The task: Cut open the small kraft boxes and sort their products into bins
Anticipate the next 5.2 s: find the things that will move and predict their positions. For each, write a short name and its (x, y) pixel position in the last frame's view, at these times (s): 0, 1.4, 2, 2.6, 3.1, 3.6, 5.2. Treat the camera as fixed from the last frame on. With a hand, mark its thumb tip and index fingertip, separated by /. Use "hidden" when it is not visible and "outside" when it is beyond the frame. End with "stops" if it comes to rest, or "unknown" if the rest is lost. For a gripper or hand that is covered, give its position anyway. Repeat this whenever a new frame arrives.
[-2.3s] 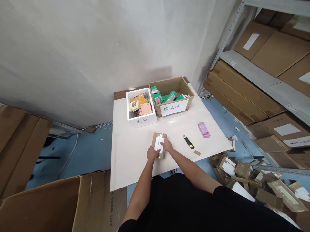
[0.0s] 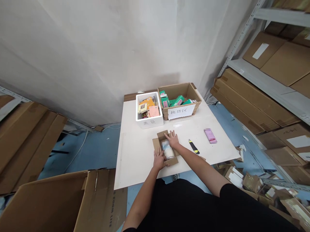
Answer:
small kraft box with white label: (165, 149) (146, 147) (142, 146) (133, 148) stops
teal and yellow product packet: (168, 150) (149, 147) (140, 143) (160, 143) (163, 144) (167, 145) (167, 144)
translucent white wrapping: (168, 150) (151, 147) (143, 143) (162, 144) (164, 146) (168, 147) (162, 149)
left hand: (170, 165)/(167, 162) (143, 162)/(144, 162) (139, 160)/(140, 157) (130, 163)/(131, 159) (150, 158)/(154, 155) (157, 155)/(160, 153) (167, 143)/(166, 142)
right hand: (169, 144)/(165, 134) (149, 160)/(145, 148) (142, 149)/(138, 143) (164, 159)/(162, 149) (170, 154)/(170, 146) (174, 153)/(172, 146) (171, 152)/(169, 143)

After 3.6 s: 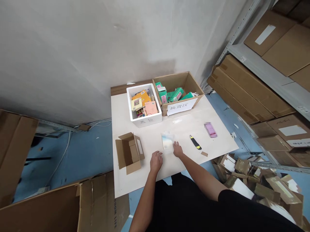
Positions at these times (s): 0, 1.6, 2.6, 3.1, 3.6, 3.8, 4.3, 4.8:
teal and yellow product packet: (168, 142) (167, 141) (154, 123) (148, 127) (145, 119) (137, 105) (141, 115) (141, 115)
translucent white wrapping: (168, 144) (161, 146) (161, 146) (161, 146) (161, 146) (161, 146) (161, 146) (166, 146)
left hand: (160, 157)/(162, 153) (168, 142)/(166, 141) (158, 132)/(154, 123) (141, 137)/(138, 127) (136, 127)/(135, 119) (129, 114)/(124, 108) (154, 143)/(151, 138) (169, 156)/(166, 148)
right hand: (175, 151)/(173, 144) (173, 150)/(170, 141) (158, 133)/(155, 128) (145, 138)/(146, 129) (145, 127)/(147, 119) (142, 114)/(144, 106) (170, 138)/(168, 131) (171, 148)/(171, 144)

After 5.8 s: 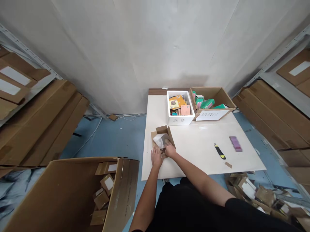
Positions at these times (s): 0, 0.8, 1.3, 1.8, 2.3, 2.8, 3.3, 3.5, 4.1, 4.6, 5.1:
small kraft box with white label: (163, 141) (206, 137) (289, 177) outside hidden hidden hidden hidden hidden hidden hidden
translucent white wrapping: (160, 140) (201, 139) (278, 175) hidden hidden hidden hidden hidden hidden hidden hidden
left hand: (163, 157)/(163, 152) (199, 149)/(200, 149) (278, 184)/(281, 184) outside (289, 184)/(293, 180) (226, 170)/(225, 160) (147, 204)/(141, 192) outside outside (68, 227)/(53, 228) (96, 197)/(88, 195)
right hand: (165, 150)/(164, 148) (209, 155)/(207, 153) (296, 204)/(291, 198) outside (305, 203)/outside (243, 171)/(245, 160) (169, 184)/(165, 173) (136, 205)/(128, 195) (82, 219)/(68, 216) (82, 188)/(72, 187) (101, 172)/(95, 169)

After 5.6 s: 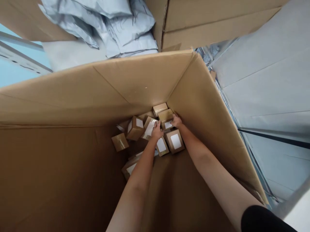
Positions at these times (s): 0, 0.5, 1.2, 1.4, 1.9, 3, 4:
small taped kraft box: (166, 119) (166, 120) (151, 124) (147, 146) hidden outside outside
left hand: (165, 131)/(159, 121) (166, 128)/(160, 120) (141, 134)/(140, 121) (123, 171)/(124, 149) unknown
right hand: (171, 123)/(171, 114) (171, 125)/(170, 117) (166, 127)/(160, 119) (171, 155)/(160, 142) unknown

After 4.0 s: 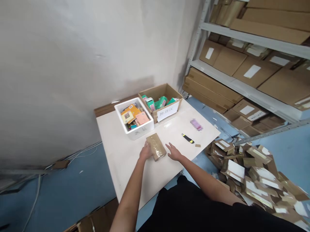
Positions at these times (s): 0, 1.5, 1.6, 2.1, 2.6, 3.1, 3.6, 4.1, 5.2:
black and yellow utility knife: (188, 139) (160, 140) (159, 140) (161, 140) (172, 151) (180, 153) (175, 144) (177, 149) (176, 145)
small taped kraft box: (156, 146) (166, 148) (165, 148) (167, 149) (165, 147) (166, 146) (160, 151) stops
left hand: (155, 154)/(151, 143) (169, 152)/(159, 143) (169, 154)/(159, 143) (170, 153)/(161, 142) (167, 156)/(161, 143) (167, 157)/(161, 142) (162, 154)/(160, 147) stops
right hand: (169, 155)/(166, 144) (160, 144)/(159, 140) (160, 143)/(161, 140) (161, 144)/(162, 140) (172, 155)/(171, 151) (175, 151)/(179, 149) (172, 140)/(173, 143) (171, 143)/(175, 149) (172, 144)/(175, 149)

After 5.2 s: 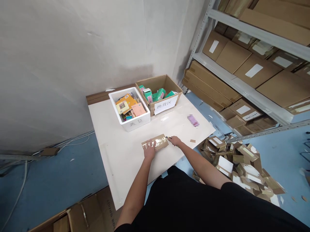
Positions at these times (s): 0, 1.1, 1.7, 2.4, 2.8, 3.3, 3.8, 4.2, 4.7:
black and yellow utility knife: (170, 139) (166, 135) (171, 140) (172, 143) (172, 147) (170, 135) (171, 145) (160, 149) (164, 145)
small taped kraft box: (155, 144) (156, 144) (156, 144) (156, 146) (156, 146) (159, 144) (160, 144) (149, 150) (152, 143)
left hand: (156, 149)/(156, 141) (151, 153)/(151, 150) (155, 151)/(156, 140) (158, 149)/(157, 142) (158, 149)/(157, 142) (155, 146)/(153, 144) (158, 150)/(155, 144) (150, 153)/(142, 148) (148, 146)/(138, 144)
right hand: (167, 138)/(170, 143) (161, 138)/(165, 137) (165, 146)/(171, 143) (167, 140)/(171, 147) (169, 146)/(173, 151) (165, 138)/(169, 138) (168, 138)/(168, 141) (156, 143)/(157, 146) (158, 140)/(159, 143)

